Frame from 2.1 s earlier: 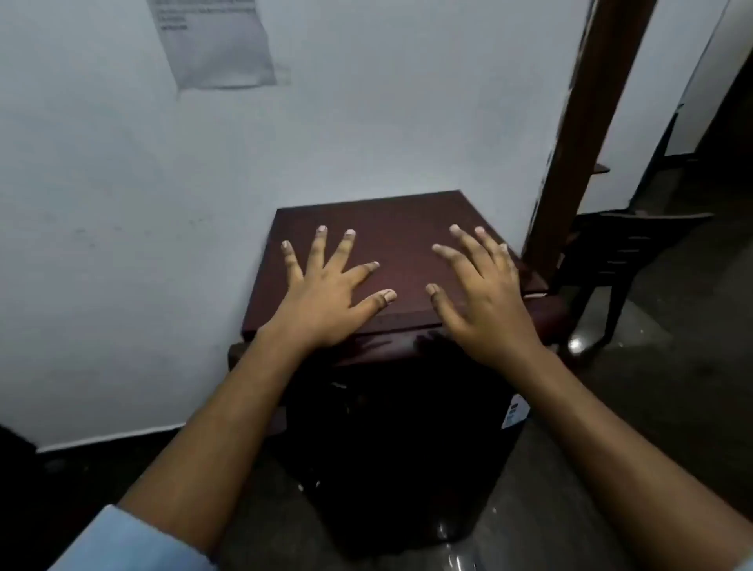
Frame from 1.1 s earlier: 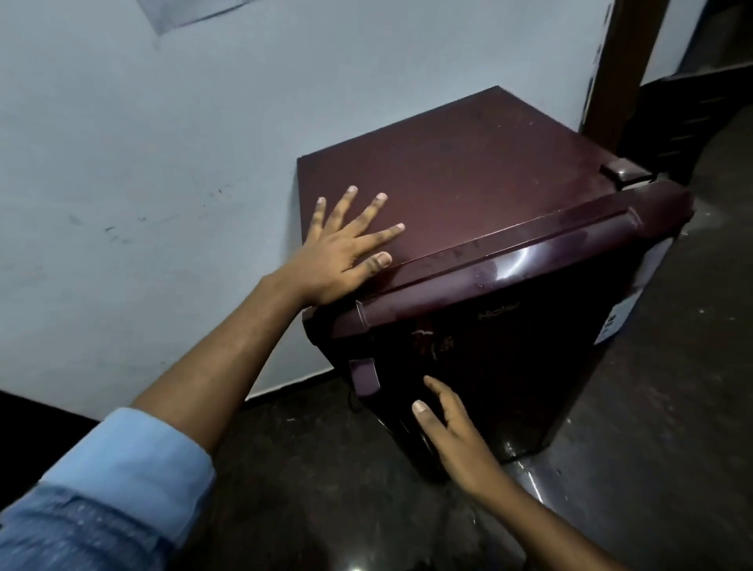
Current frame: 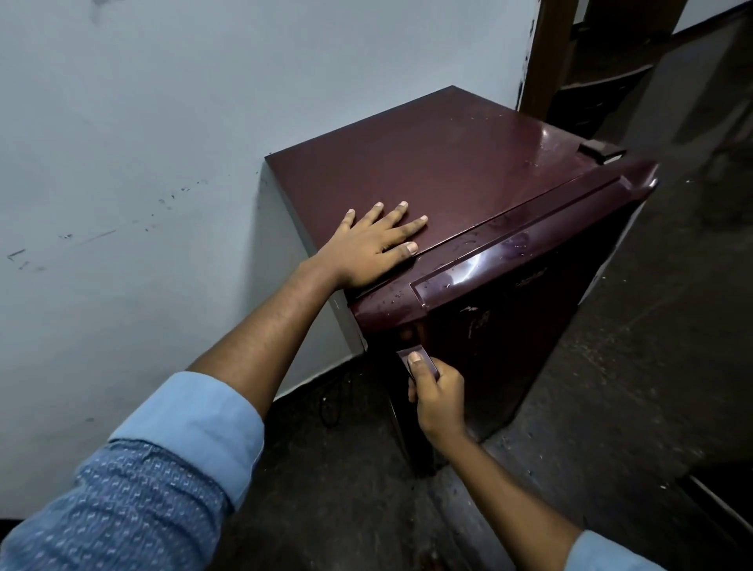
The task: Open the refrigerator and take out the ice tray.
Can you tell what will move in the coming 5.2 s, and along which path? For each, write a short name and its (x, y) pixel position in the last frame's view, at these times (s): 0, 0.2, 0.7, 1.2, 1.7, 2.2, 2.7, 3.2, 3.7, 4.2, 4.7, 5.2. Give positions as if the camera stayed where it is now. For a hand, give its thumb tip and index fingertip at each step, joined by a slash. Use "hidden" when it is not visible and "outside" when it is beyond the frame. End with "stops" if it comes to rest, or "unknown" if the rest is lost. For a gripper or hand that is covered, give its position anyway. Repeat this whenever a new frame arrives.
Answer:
maroon refrigerator door: (506, 316) (505, 318) (506, 315) (508, 319) (530, 357) (592, 396) (669, 434) (734, 408) (741, 387) (722, 381) stops
left hand: (413, 242)/(422, 216) (412, 242)/(421, 216) (413, 243)/(421, 217) (414, 244)/(421, 217) (462, 246)/(471, 201) (630, 321)/(670, 286) outside outside outside outside (504, 344)/(488, 297) (470, 309)/(434, 273)
right hand: (413, 355)/(414, 387) (412, 355)/(413, 387) (413, 357)/(412, 387) (429, 373)/(430, 407) (484, 417)/(480, 451) (728, 451)/(727, 419) outside outside outside outside (572, 360)/(593, 314) (496, 299)/(491, 274)

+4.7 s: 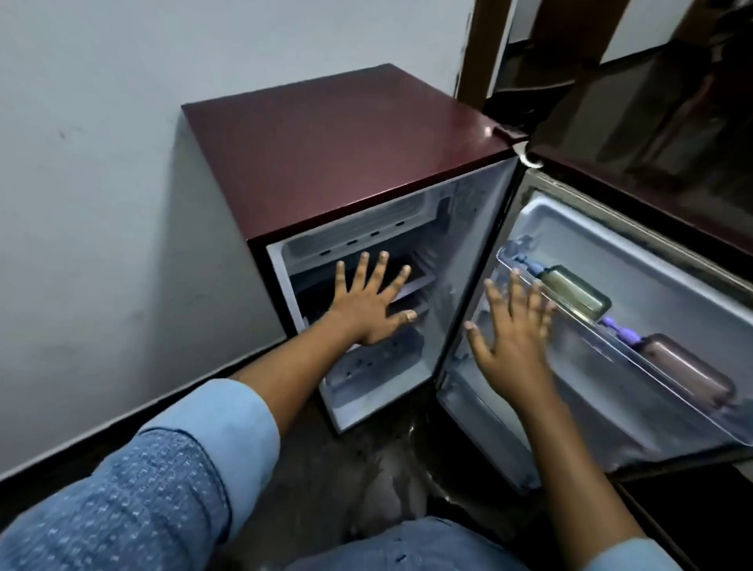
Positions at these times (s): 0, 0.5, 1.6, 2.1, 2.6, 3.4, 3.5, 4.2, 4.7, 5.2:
white ice tray: hidden hidden hidden hidden (371, 227) (403, 302) (407, 308) (426, 359) (495, 379) (686, 500)
left hand: (414, 310)/(404, 266) (386, 276)/(356, 241) unknown
right hand: (471, 323)/(491, 281) (410, 267)/(409, 244) unknown

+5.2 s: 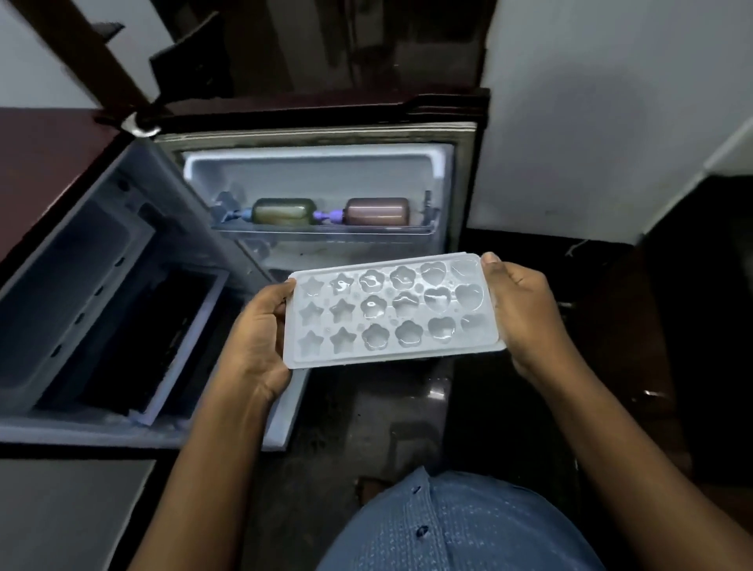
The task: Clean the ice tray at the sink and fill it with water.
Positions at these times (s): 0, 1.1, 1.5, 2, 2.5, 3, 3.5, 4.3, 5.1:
white ice tray: (391, 308) outside outside outside outside outside outside outside outside
left hand: (295, 287)/(319, 289) (750, 253)/(751, 271) outside outside outside outside outside outside outside
right hand: (489, 254)/(463, 285) outside outside outside outside outside outside outside outside

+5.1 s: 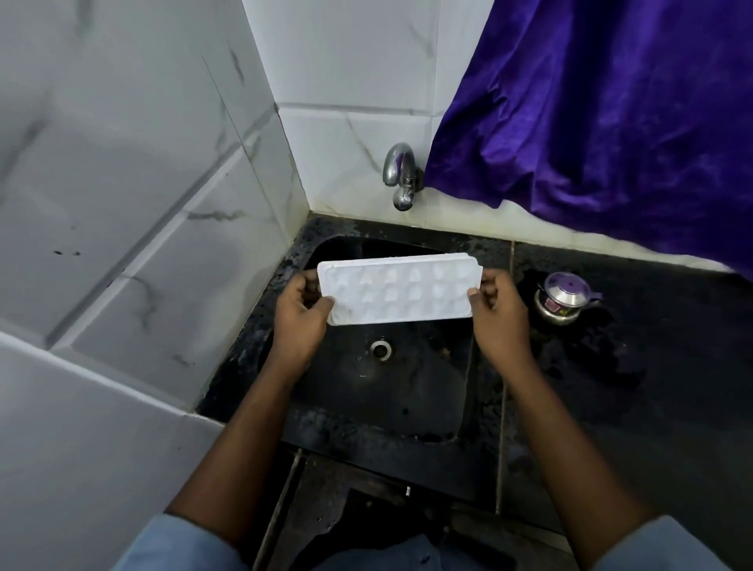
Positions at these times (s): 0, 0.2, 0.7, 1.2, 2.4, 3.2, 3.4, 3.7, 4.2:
white ice tray: (400, 290) (388, 293) (362, 261) (353, 250) (351, 250) (398, 258) (412, 258) (432, 258) (429, 243)
left hand: (331, 298)/(332, 278) (322, 267)/(332, 280) (295, 242)/(322, 249) (294, 226)/(318, 235) (296, 226)/(321, 235) (341, 229)/(368, 242) (355, 230)/(382, 244) (373, 231)/(400, 244) (371, 218)/(396, 231)
right hand: (471, 291)/(473, 279) (455, 292)/(451, 286) (420, 214)/(421, 228) (406, 198)/(406, 200) (414, 190)/(415, 203) (467, 259)/(457, 261) (480, 259)/(470, 258) (499, 260)/(491, 258) (491, 243)/(484, 241)

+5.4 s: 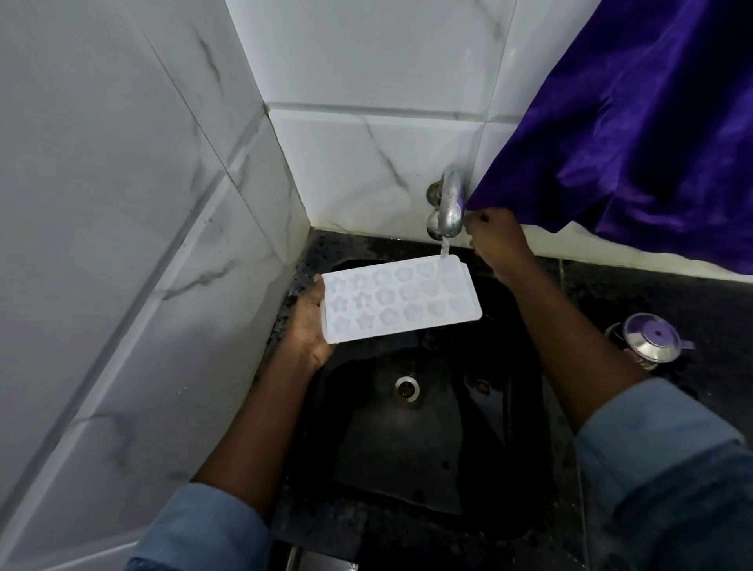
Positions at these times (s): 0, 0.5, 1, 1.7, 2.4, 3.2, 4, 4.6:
white ice tray: (400, 298) (434, 303) (452, 300) (427, 339) (443, 421) (426, 419) (411, 411) (415, 418)
left hand: (323, 274)/(360, 280) (356, 277)/(392, 289) (383, 277)/(415, 287) (345, 310)/(381, 318) (349, 388)/(386, 390) (325, 394)/(371, 391) (309, 384)/(355, 382) (313, 386)/(357, 383)

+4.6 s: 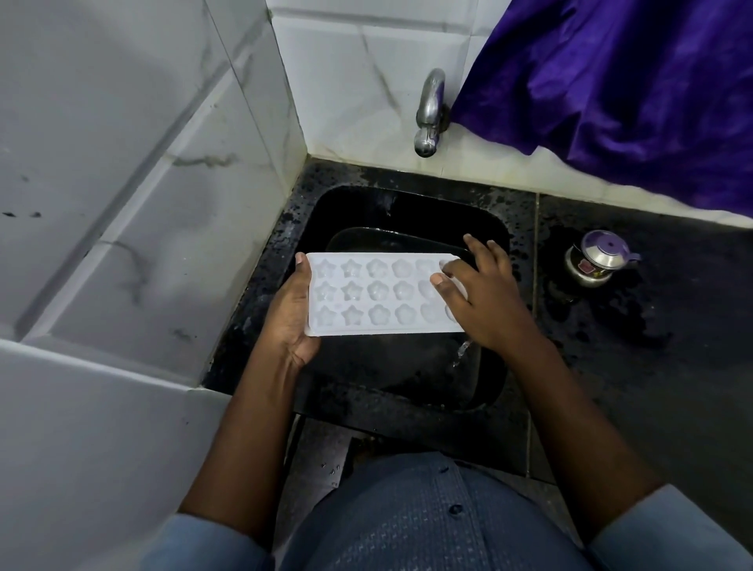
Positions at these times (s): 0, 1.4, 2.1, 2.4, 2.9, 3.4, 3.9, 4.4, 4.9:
white ice tray: (391, 293) (390, 300) (392, 307) (392, 309) (396, 312) (392, 307) (391, 308) (391, 312) (389, 316)
left hand: (303, 254)/(342, 265) (301, 259)/(341, 271) (303, 267)/(346, 279) (302, 271)/(345, 281) (305, 271)/(348, 282) (301, 269)/(346, 280) (300, 268)/(344, 279) (298, 273)/(343, 283) (294, 277)/(342, 288)
right hand: (438, 275)/(441, 270) (447, 276)/(447, 278) (420, 293)/(431, 286) (415, 298)/(420, 291) (415, 300)/(425, 297) (425, 290)/(429, 282) (417, 295)/(422, 292) (413, 293)/(418, 287) (391, 311)/(398, 301)

